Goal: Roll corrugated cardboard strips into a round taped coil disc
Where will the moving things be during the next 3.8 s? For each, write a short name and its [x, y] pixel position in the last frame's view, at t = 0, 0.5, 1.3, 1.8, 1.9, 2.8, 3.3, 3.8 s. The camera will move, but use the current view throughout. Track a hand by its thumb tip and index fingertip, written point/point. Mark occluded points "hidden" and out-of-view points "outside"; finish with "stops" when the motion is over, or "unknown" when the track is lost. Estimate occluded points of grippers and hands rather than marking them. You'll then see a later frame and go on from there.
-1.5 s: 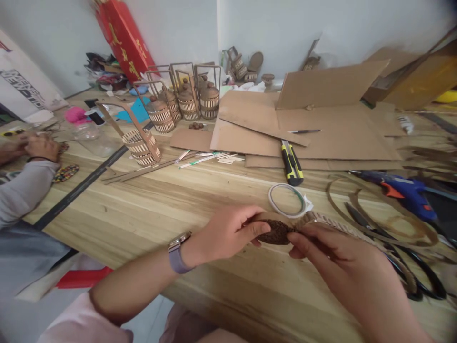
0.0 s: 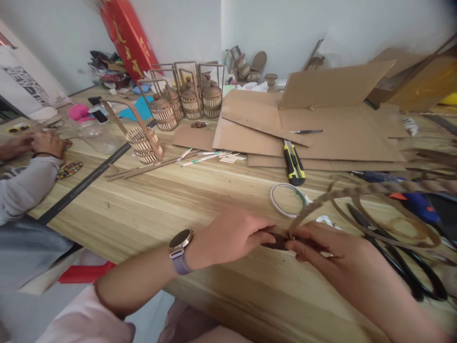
corrugated cardboard coil: [277, 237] [273, 219] [263, 223] [264, 234] [267, 244] [271, 254] [271, 248] [270, 248]
white double-sided tape roll: [288, 199] [288, 199] [288, 199] [288, 200] [286, 202] [266, 209] [266, 204] [268, 206]
left hand: [276, 238]/[267, 246] [281, 243]/[281, 199] [272, 241]/[276, 207] [270, 258]/[281, 223] [271, 272]/[282, 237] [278, 286]/[291, 243] [279, 278]/[288, 236] [278, 275]/[287, 236]
right hand: [289, 239]/[288, 247] [283, 222]/[283, 229] [288, 238]/[292, 237] [291, 217]/[286, 212] [289, 220]/[285, 217] [292, 221]/[291, 218] [297, 227]/[298, 234] [317, 214]/[315, 206]

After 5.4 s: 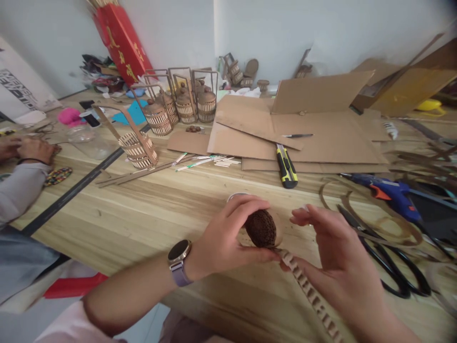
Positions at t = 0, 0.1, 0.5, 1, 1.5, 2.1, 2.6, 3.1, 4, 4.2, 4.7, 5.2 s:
corrugated cardboard coil: [262, 229] [263, 229] [262, 226] [263, 225] [257, 213] [263, 220] [269, 230] [271, 234] [272, 238] [270, 239] [270, 235] [265, 228]
small white tape piece: hidden hidden [291, 200] [300, 198] [304, 204] [307, 230] [295, 239] [291, 232] [290, 231] [288, 241] [287, 236] [279, 224]
left hand: [285, 260]/[273, 206] [287, 264]/[274, 206] [283, 253]/[273, 202] [277, 252]/[281, 206] [266, 238]/[262, 192] [277, 250]/[272, 200] [287, 264]/[283, 212] [290, 268]/[287, 212] [294, 274]/[289, 217] [291, 275]/[289, 218] [287, 264]/[286, 217] [271, 244]/[277, 211]

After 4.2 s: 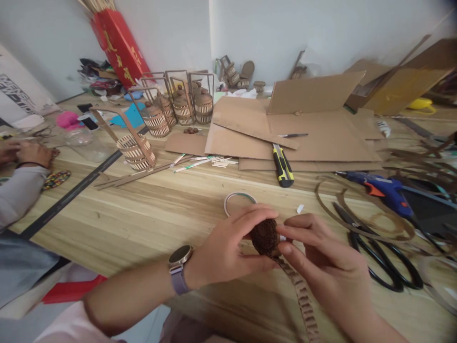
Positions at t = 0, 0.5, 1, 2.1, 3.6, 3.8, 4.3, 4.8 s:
corrugated cardboard coil: [265, 236] [265, 233] [261, 226] [262, 227] [258, 227] [260, 229] [261, 231] [257, 229]
small white tape piece: [282, 237] [281, 233] [274, 221] [275, 223] hidden hidden hidden [282, 226]
left hand: [286, 270]/[283, 215] [282, 260]/[281, 214] [267, 241]/[272, 209] [267, 243]/[271, 209] [262, 242]/[265, 211] stops
right hand: [277, 242]/[273, 231] [282, 235]/[279, 211] [280, 232]/[275, 237] [282, 229]/[275, 236] [277, 230]/[271, 236] [278, 232]/[276, 242] [287, 234]/[287, 244] [295, 223]/[292, 222]

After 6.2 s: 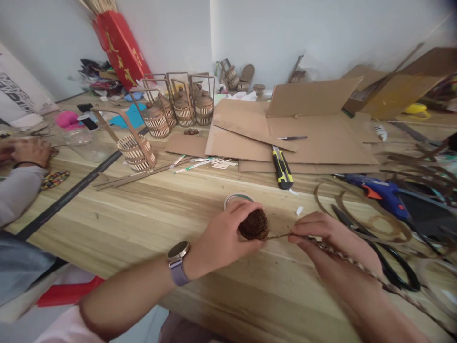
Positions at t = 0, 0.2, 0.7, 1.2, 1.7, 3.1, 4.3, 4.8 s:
corrugated cardboard coil: [253, 225] [259, 232] [269, 244] [264, 230] [259, 226] [266, 247] [266, 251] [266, 230]
left hand: [264, 243]/[267, 210] [266, 251]/[273, 216] [270, 261]/[282, 230] [256, 240]/[274, 214] [263, 220]/[263, 215] [267, 247]/[268, 253] [268, 245]/[262, 253] [261, 219]/[264, 213]
right hand: [289, 235]/[288, 238] [285, 232]/[287, 236] [279, 238]/[281, 238] [273, 229]/[283, 247] [268, 235]/[284, 251] [275, 245]/[284, 262] [274, 245]/[285, 262] [278, 231]/[284, 249]

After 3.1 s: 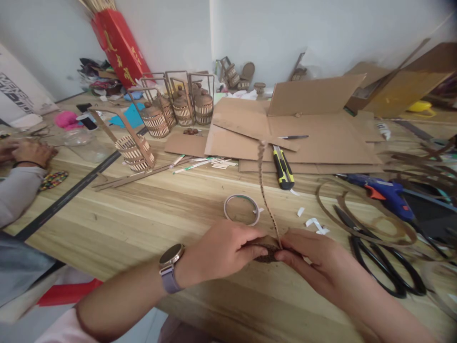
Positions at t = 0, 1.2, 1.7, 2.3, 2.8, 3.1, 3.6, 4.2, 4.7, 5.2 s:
corrugated cardboard coil: [266, 250] [267, 254] [267, 232] [269, 255] [271, 242] [270, 236] [270, 229] [266, 237] [265, 253] [263, 236]
left hand: [267, 250]/[268, 255] [268, 247]/[262, 255] [261, 221]/[264, 214] [269, 247]/[274, 253] [269, 234]/[268, 222] [263, 228]/[259, 240] [265, 237]/[263, 235] [262, 222]/[263, 233] [268, 243]/[258, 255] [261, 224]/[263, 225]
right hand: [276, 248]/[285, 265] [275, 248]/[286, 265] [279, 233]/[285, 251] [277, 242]/[278, 257] [283, 233]/[283, 246] [286, 227]/[289, 246] [287, 226]/[286, 242] [283, 229]/[284, 246] [276, 247]/[286, 265] [279, 235]/[286, 251]

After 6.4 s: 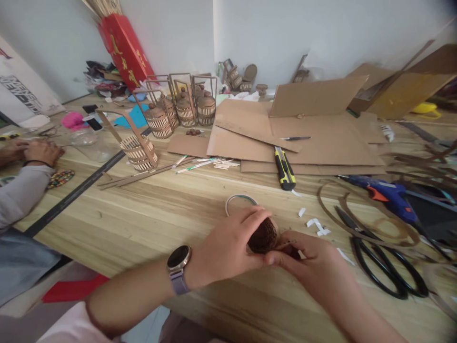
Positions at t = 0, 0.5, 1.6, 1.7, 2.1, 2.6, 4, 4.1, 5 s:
corrugated cardboard coil: [263, 235] [265, 243] [231, 226] [228, 243] [243, 251] [251, 240] [256, 238] [258, 239] [262, 242]
white double-sided tape roll: [242, 209] [242, 209] [248, 201] [247, 214] [252, 213] [250, 198] [255, 208] [253, 206] [258, 207]
small white tape piece: hidden hidden hidden hidden hidden [277, 211] [293, 228] [287, 233] [277, 236]
left hand: [280, 263]/[278, 215] [287, 285]/[284, 221] [236, 262]/[252, 224] [230, 285]/[251, 244] [248, 297]/[268, 247] [260, 264]/[266, 222] [277, 276]/[271, 220] [278, 278]/[274, 222] [284, 282]/[278, 220]
right hand: [262, 246]/[274, 259] [280, 242]/[274, 240] [253, 225]/[248, 226] [262, 226]/[256, 226] [278, 219]/[272, 214] [292, 217]/[283, 209] [299, 226]/[292, 230] [294, 230]/[286, 234] [278, 231]/[276, 234]

